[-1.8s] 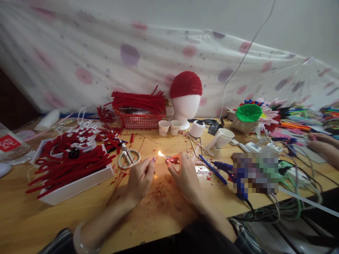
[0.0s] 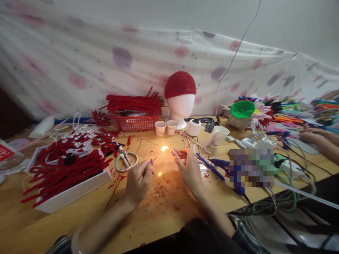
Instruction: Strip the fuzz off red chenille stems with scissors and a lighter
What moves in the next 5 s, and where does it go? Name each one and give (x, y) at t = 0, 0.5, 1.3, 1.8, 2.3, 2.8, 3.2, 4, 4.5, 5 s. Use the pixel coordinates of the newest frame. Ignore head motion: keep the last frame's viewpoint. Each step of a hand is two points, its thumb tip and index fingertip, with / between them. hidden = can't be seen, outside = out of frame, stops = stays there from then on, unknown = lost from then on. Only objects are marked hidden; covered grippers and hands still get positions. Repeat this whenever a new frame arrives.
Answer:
red lighter: (181, 155) (167, 195) (161, 197) (165, 182) (165, 182) (171, 168) (169, 174) (174, 163) (172, 164) (171, 163)
left hand: (152, 162)/(151, 175) (157, 168)/(154, 178) (156, 172)/(157, 179) (157, 172)/(157, 178) (156, 172)/(157, 175) (156, 170)/(156, 172) (159, 167)/(155, 172) (143, 161)/(146, 170) stops
right hand: (174, 153)/(179, 154) (152, 192)/(151, 181) (158, 184)/(150, 182) (165, 176)/(158, 171) (162, 174)/(156, 170) (163, 165)/(159, 163) (164, 167)/(158, 166) (174, 152)/(172, 166) (171, 152)/(171, 165) (171, 153)/(166, 163)

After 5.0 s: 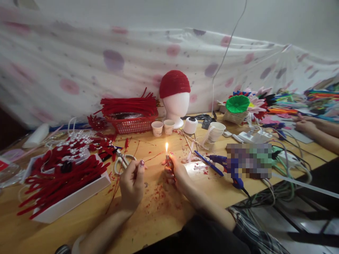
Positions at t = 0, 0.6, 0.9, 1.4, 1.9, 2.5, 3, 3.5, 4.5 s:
red lighter: (169, 163) (164, 168) (165, 166) (167, 164) (162, 168) (165, 164) (175, 155) (183, 153) (169, 173)
thin stripped chenille stem wire: (154, 156) (155, 155) (154, 156) (155, 156) (155, 154) (156, 155) (156, 154) (157, 153) (165, 159)
left hand: (142, 164)/(145, 171) (142, 163)/(146, 171) (142, 162)/(145, 170) (143, 163)/(146, 171) (143, 163)/(145, 170) (145, 163)/(146, 169) (144, 162)/(145, 169) (143, 161)/(144, 167) (145, 180)/(145, 186)
right hand: (168, 153)/(164, 163) (163, 156)/(160, 171) (165, 156)/(162, 169) (167, 156)/(163, 166) (162, 156)/(159, 173) (165, 154)/(163, 170) (174, 151)/(174, 164) (187, 143)/(182, 158) (162, 176)/(172, 174)

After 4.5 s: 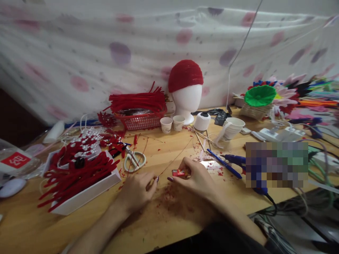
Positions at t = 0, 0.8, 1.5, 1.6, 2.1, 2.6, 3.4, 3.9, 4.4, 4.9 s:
red lighter: (180, 174) (179, 174) (179, 171) (181, 168) (192, 154) (192, 155) (193, 159) (178, 168) (175, 167) (192, 157)
thin stripped chenille stem wire: (175, 158) (171, 155) (173, 154) (173, 155) (170, 154) (166, 149) (165, 151) (165, 153) stops
left hand: (155, 180)/(154, 185) (158, 180)/(153, 188) (158, 180)/(155, 187) (158, 180)/(155, 187) (153, 175)/(152, 183) (149, 167)/(149, 175) (148, 168)/(147, 176) (153, 171)/(151, 179) (153, 173)/(152, 180) (154, 174)/(153, 181)
right hand: (172, 176)/(183, 174) (174, 175)/(182, 175) (176, 172)/(183, 172) (176, 171)/(183, 171) (189, 156)/(193, 157) (189, 156)/(192, 158) (187, 159)/(191, 165) (177, 167)/(180, 172) (174, 169)/(174, 169) (185, 159)/(191, 163)

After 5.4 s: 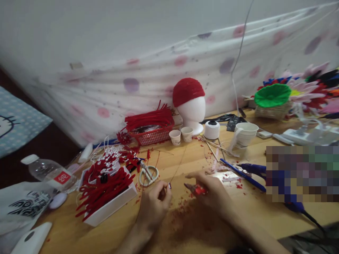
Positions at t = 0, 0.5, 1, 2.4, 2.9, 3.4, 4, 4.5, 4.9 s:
red lighter: (199, 190) (193, 204) (273, 179) (266, 175) (216, 172) (186, 171) (185, 171) (192, 166) (204, 165)
thin stripped chenille stem wire: (178, 166) (187, 168) hidden (180, 169) (177, 165) (168, 164) (170, 167) (170, 165) (168, 162)
left hand: (168, 188)/(169, 196) (186, 197)/(185, 201) (168, 174)/(167, 159) (156, 171)/(157, 172) (154, 171)/(155, 174) (157, 175)/(157, 181) (159, 177)/(159, 183) stops
right hand: (190, 184)/(187, 178) (194, 190)/(186, 190) (243, 164)/(247, 173) (241, 160)/(246, 165) unknown

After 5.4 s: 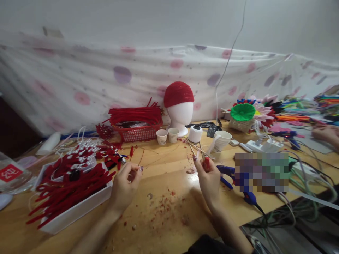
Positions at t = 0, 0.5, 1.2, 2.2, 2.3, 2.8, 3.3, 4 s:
red lighter: (207, 164) (202, 168) (168, 199) (207, 170) (204, 171) (181, 175) (182, 177) (187, 173)
thin stripped chenille stem wire: (167, 162) (165, 162) (169, 166) (167, 170) (163, 172) (153, 169) (155, 164) (158, 170)
left hand: (141, 168)/(141, 173) (140, 167)/(140, 173) (157, 189)/(158, 190) (135, 169)/(132, 184) (132, 167)/(130, 183) (121, 167)/(119, 189) (133, 164)/(132, 176) (146, 170)/(147, 185)
right hand: (195, 157)/(203, 169) (190, 164)/(194, 172) (169, 186)/(159, 186) (196, 163)/(196, 172) (193, 164)/(192, 169) (179, 174)/(173, 169) (183, 176)/(174, 173) (184, 165)/(185, 181)

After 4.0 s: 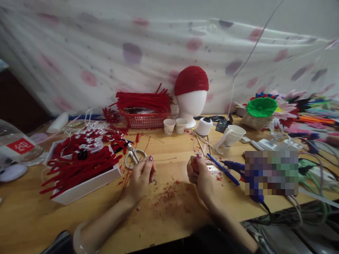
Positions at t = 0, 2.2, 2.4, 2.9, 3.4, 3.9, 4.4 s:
red lighter: (195, 165) hidden (182, 171) (183, 171) (179, 170) (217, 170) (214, 169)
thin stripped chenille stem wire: (166, 159) (167, 163) (166, 159) (163, 157) (163, 157) (170, 163) (164, 139)
left hand: (153, 158)/(153, 173) (156, 162)/(159, 172) (154, 160)/(157, 170) (152, 158)/(155, 168) (152, 158)/(155, 168) (162, 155)/(157, 167) (164, 129)/(161, 127)

